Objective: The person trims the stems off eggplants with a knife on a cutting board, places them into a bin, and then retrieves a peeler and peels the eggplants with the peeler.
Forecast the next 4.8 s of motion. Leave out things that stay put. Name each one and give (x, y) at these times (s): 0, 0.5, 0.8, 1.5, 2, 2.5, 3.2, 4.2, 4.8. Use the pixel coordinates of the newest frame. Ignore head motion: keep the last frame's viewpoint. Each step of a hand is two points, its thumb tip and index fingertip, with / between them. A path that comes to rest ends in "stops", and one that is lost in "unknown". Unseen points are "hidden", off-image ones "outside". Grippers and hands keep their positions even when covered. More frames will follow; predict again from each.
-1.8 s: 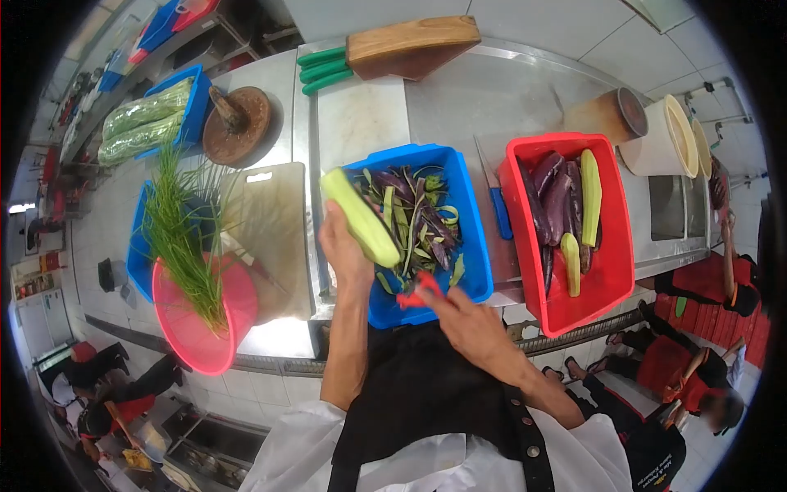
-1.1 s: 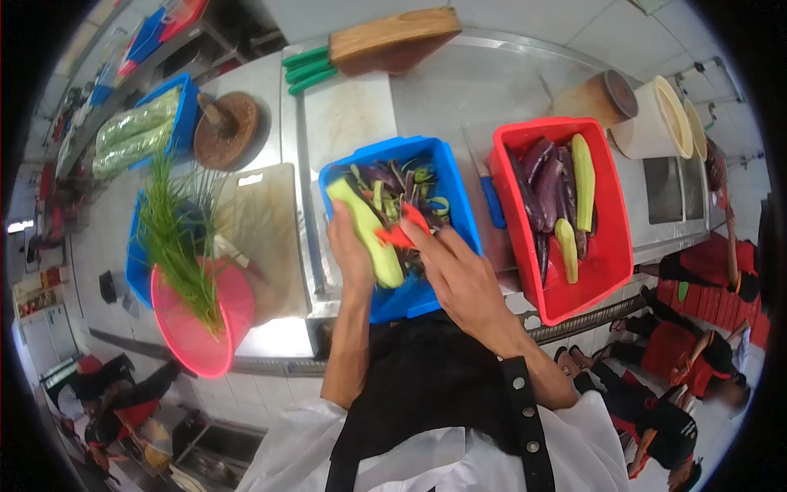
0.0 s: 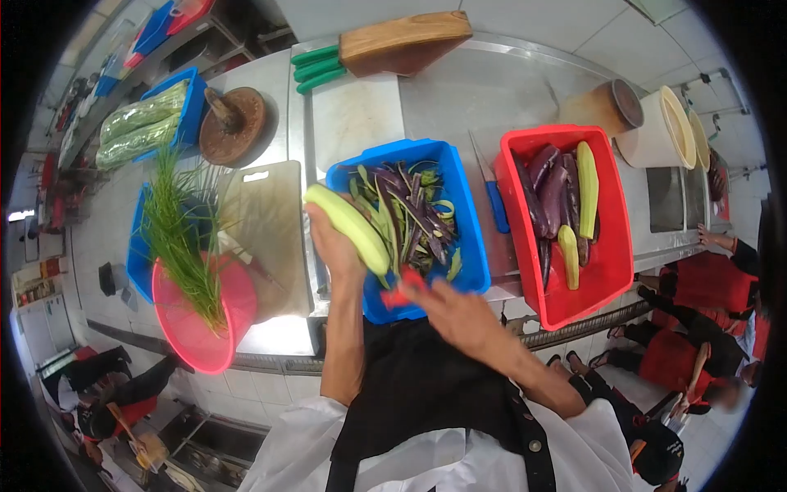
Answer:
red vegetable peeler: (405, 289) (404, 205) (405, 274) (429, 285) (459, 248) (470, 209) (442, 240) (408, 258) (432, 225)
medium eggplant: (349, 229) (396, 248) (359, 230) (341, 215) (339, 249) (414, 271) (392, 293) (394, 285) (389, 283)
left hand: (305, 206)/(347, 198) (368, 209)/(393, 217) (320, 202)/(359, 202) (287, 204)/(318, 186) (286, 215)/(312, 222) (332, 272)/(384, 238) (404, 288)/(419, 269) (407, 286)/(395, 264) (407, 289)/(385, 279)
right hand: (437, 306)/(412, 278) (429, 241)/(414, 196) (432, 298)/(409, 271) (445, 305)/(434, 279) (452, 264)/(445, 274) (438, 247)/(433, 224) (431, 232)/(455, 223) (394, 258)/(416, 239) (415, 223)/(445, 215)

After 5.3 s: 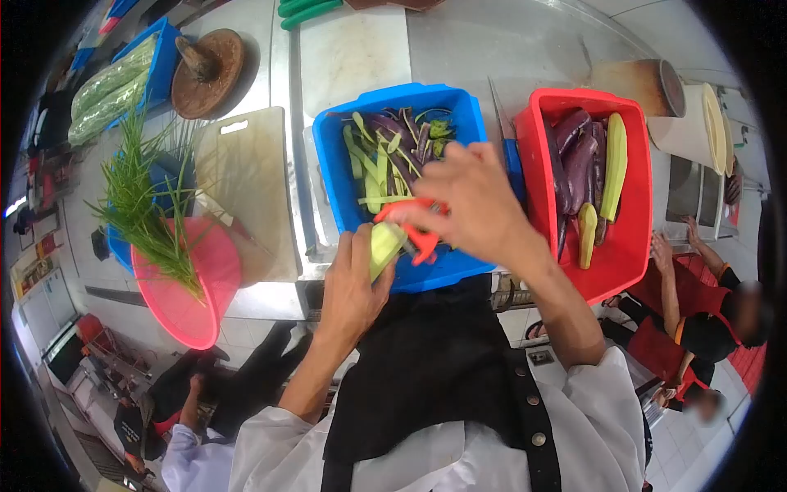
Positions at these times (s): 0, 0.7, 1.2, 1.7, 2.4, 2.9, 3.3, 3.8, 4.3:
red vegetable peeler: (416, 225) (439, 219) (433, 195) (406, 219) (484, 211) (549, 249) (633, 266) (583, 144) (591, 182)
medium eggplant: (384, 250) (373, 250) (371, 258) (366, 265) (381, 241) (494, 220) (615, 238) (623, 227) (623, 227)
plump long eggplant: (579, 170) (579, 170) (579, 170) (579, 170) (579, 170) (579, 170) (579, 170) (574, 171) (521, 203)
left hand: (392, 260)/(371, 223) (378, 259)/(346, 225) (375, 271)/(356, 237) (375, 280)/(356, 246) (381, 231)/(370, 206) (535, 257)/(500, 204) (401, 192)/(390, 182) (472, 203)/(463, 194) (525, 212)/(518, 179)
right hand: (402, 220)/(432, 209) (422, 216)/(452, 203) (420, 191)/(445, 186) (397, 214)/(427, 204) (450, 255)/(450, 231) (495, 274)/(526, 217) (624, 261)/(637, 257) (571, 153)/(593, 157) (573, 188)/(594, 144)

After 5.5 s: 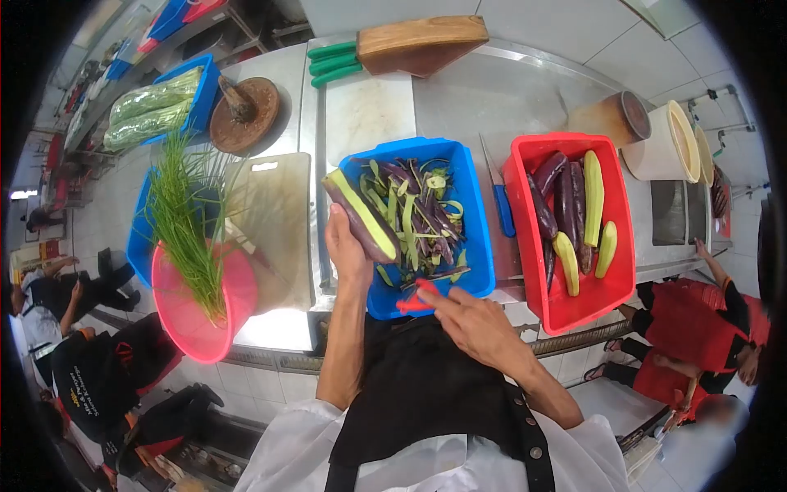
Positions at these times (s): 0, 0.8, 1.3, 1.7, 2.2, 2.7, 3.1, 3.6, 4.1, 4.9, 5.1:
red vegetable peeler: (418, 296) (417, 203) (409, 198) (407, 310) (401, 275) (408, 209) (409, 308) (403, 201) (404, 209) (408, 197) (406, 201)
plump long eggplant: (362, 216) (406, 245) (399, 245) (338, 220) (345, 230) (394, 257) (328, 218) (386, 247) (383, 238) (397, 243) (396, 245)
left hand: (330, 206)/(357, 197) (386, 210)/(409, 211) (377, 216)/(398, 206) (304, 215)/(331, 195) (305, 213)/(340, 194) (379, 231)/(397, 219) (286, 218)/(318, 191) (379, 224)/(398, 213) (341, 213)/(377, 196) (370, 213)/(396, 208) (372, 214)/(395, 218)
right hand: (443, 309)/(424, 285) (436, 247)/(424, 204) (436, 237)/(423, 191) (432, 331)/(407, 306) (431, 295)/(405, 267) (434, 243)/(415, 200) (435, 327)/(410, 303) (432, 235)/(413, 192) (432, 248)/(415, 205) (436, 234)/(421, 190) (432, 240)/(417, 196)

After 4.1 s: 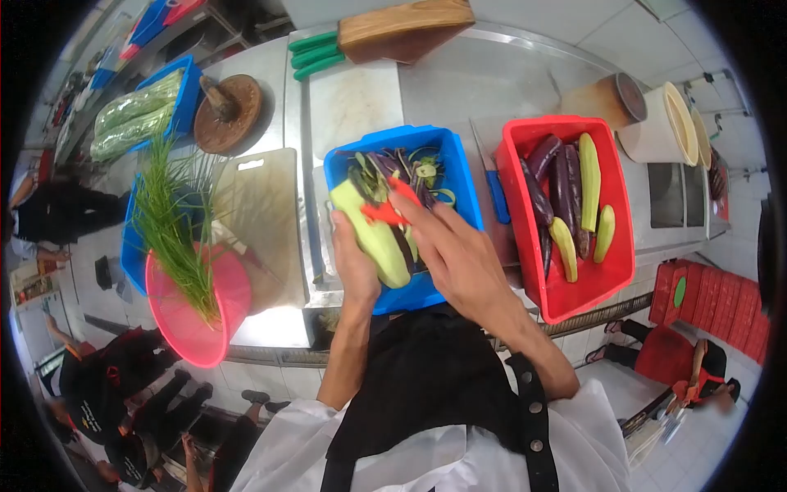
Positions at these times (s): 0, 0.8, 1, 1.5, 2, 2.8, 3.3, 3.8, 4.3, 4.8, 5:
red vegetable peeler: (390, 204) (394, 191) (392, 196) (402, 195) (415, 280) (402, 195) (429, 303) (449, 189) (512, 203) (437, 230) (413, 241)
plump long eggplant: (371, 234) (387, 238) (385, 241) (400, 240) (352, 225) (391, 241) (349, 221) (387, 250) (409, 262) (365, 295) (368, 298)
left hand: (326, 211)/(363, 190) (356, 209)/(383, 202) (358, 210)/(382, 212) (351, 209)/(387, 197) (298, 206)/(338, 194) (353, 202)/(385, 198) (305, 197)/(335, 186) (361, 211)/(388, 213) (419, 217)/(414, 237) (370, 258)/(365, 269) (367, 256)/(371, 271)
right hand: (422, 243)/(402, 199) (425, 228)/(407, 183) (421, 234)/(403, 189) (434, 232)/(417, 190) (447, 305)/(424, 270) (426, 232)/(414, 188) (453, 318)/(429, 294) (466, 215)/(470, 176) (527, 216)/(528, 187) (446, 215)/(459, 221) (421, 231)/(429, 236)

